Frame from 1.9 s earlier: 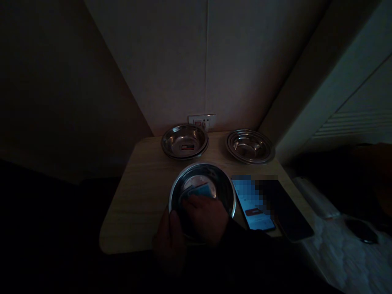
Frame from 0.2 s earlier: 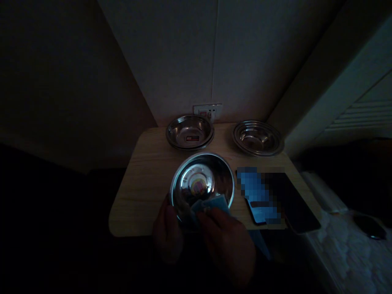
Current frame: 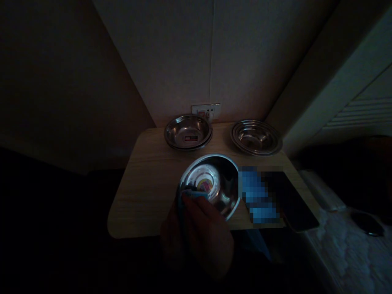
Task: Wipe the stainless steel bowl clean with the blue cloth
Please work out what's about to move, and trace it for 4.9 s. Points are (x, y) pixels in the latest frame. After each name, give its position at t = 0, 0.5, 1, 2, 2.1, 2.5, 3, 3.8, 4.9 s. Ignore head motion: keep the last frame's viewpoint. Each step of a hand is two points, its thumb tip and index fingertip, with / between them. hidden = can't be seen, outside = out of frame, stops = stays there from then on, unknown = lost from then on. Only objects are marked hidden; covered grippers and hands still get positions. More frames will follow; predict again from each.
blue cloth: (191, 203) (207, 206) (227, 208) (214, 210) (208, 208) (209, 205) (215, 207) (207, 206) (208, 201)
left hand: (183, 211)/(181, 202) (173, 207)/(178, 200) (174, 208)/(175, 197) (175, 209)/(179, 221) (175, 208)/(179, 220) (174, 207)/(178, 220) (171, 208)/(177, 219) (174, 209)/(177, 221) (170, 210)/(174, 222)
right hand: (185, 214)/(179, 199) (198, 227)/(190, 218) (219, 225)/(210, 212) (203, 227)/(195, 222) (200, 227)/(193, 223) (198, 225)/(195, 223) (197, 227)/(195, 225) (198, 225)/(197, 224) (193, 221)/(192, 218)

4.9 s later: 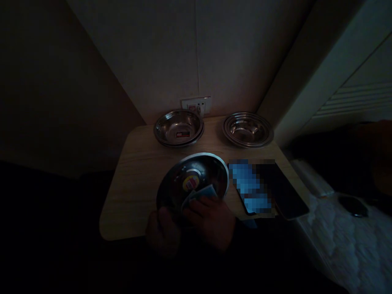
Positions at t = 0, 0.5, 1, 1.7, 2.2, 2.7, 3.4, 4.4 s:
blue cloth: (200, 196) (207, 193) (192, 200) (213, 195) (207, 195) (202, 184) (199, 186) (202, 205)
left hand: (161, 208)/(167, 219) (161, 205)/(166, 218) (165, 207)/(168, 212) (163, 204)/(165, 213) (167, 207)/(171, 210) (167, 199)/(172, 208) (169, 203)/(173, 214) (168, 203)/(171, 213)
right hand: (186, 217)/(185, 214) (193, 212)/(192, 209) (175, 224)/(170, 220) (202, 212)/(197, 206) (193, 214)/(189, 210) (193, 201)/(191, 201) (186, 199)/(184, 201) (187, 217)/(184, 216)

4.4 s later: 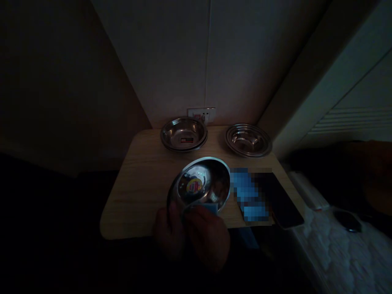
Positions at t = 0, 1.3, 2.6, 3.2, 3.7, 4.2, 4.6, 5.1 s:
blue cloth: (203, 210) (208, 209) (221, 189) (220, 187) (217, 189) (210, 191) (213, 188) (213, 195)
left hand: (171, 206)/(174, 216) (176, 207)/(179, 214) (180, 197)/(183, 211) (182, 197)/(184, 212) (181, 197)/(183, 212) (179, 199)/(182, 213) (175, 202)/(179, 216) (170, 203)/(175, 217)
right hand: (188, 221)/(185, 220) (196, 223)/(193, 219) (204, 197)/(205, 200) (205, 193)/(206, 197) (200, 195)/(200, 199) (194, 202)/(195, 206) (196, 197)/(197, 200) (198, 203)/(196, 205)

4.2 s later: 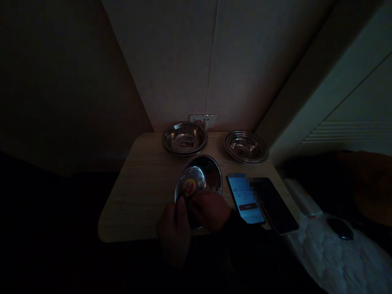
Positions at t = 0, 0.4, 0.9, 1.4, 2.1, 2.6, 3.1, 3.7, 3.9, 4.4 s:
steel bowl with round yellow sticker: (198, 189) (198, 190) (198, 190) (198, 191) (192, 207) stops
blue cloth: (210, 194) (213, 192) (212, 198) (217, 195) (226, 210) (235, 205) (233, 202) (202, 198) (195, 201) (210, 203)
left hand: (180, 201)/(182, 214) (176, 204)/(180, 217) (171, 205)/(175, 219) (172, 200)/(175, 217) (167, 195)/(171, 206) (166, 194)/(172, 199) (159, 198)/(156, 206) (187, 200)/(183, 188) (176, 195)/(174, 186) (191, 196)/(191, 186)
right hand: (194, 204)/(195, 209) (196, 199)/(196, 203) (198, 206)/(195, 208) (206, 203)/(203, 205) (230, 188)/(222, 186) (240, 188)/(235, 186) (241, 185)/(238, 182) (218, 193)/(216, 178) (214, 204)/(211, 195) (222, 190)/(217, 186)

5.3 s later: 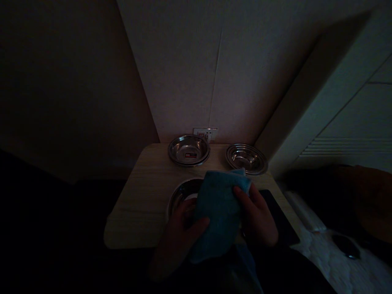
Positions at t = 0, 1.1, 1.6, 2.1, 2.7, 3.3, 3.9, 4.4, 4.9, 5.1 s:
blue cloth: (219, 212) (209, 228) (211, 227) (213, 229) (228, 232) (226, 245) (223, 237) (239, 234) (259, 210) (246, 211)
right hand: (234, 187)/(232, 184) (224, 228)/(209, 222) (223, 237)/(209, 216) (224, 239)/(212, 218) (245, 212)/(236, 204) (254, 241)/(234, 233) (238, 223)/(234, 204) (249, 220)/(244, 215) (266, 218)/(267, 204) (257, 230)/(251, 208)

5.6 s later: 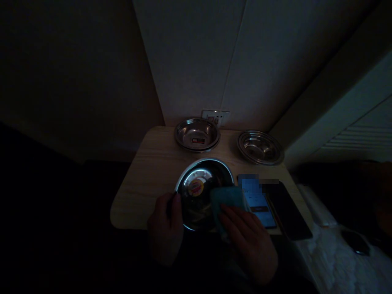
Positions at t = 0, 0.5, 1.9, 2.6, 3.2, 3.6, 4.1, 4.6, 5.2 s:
steel bowl with round yellow sticker: (205, 195) (207, 194) (209, 189) (211, 189) stops
blue cloth: (227, 207) (218, 205) (214, 198) (219, 196) stops
left hand: (175, 196)/(174, 195) (178, 202)/(175, 190) (186, 193)/(185, 185) (185, 190)/(185, 185) stops
right hand: (231, 231)/(218, 217) (213, 222)/(205, 212) (203, 213)/(198, 209) (206, 215)/(202, 210) stops

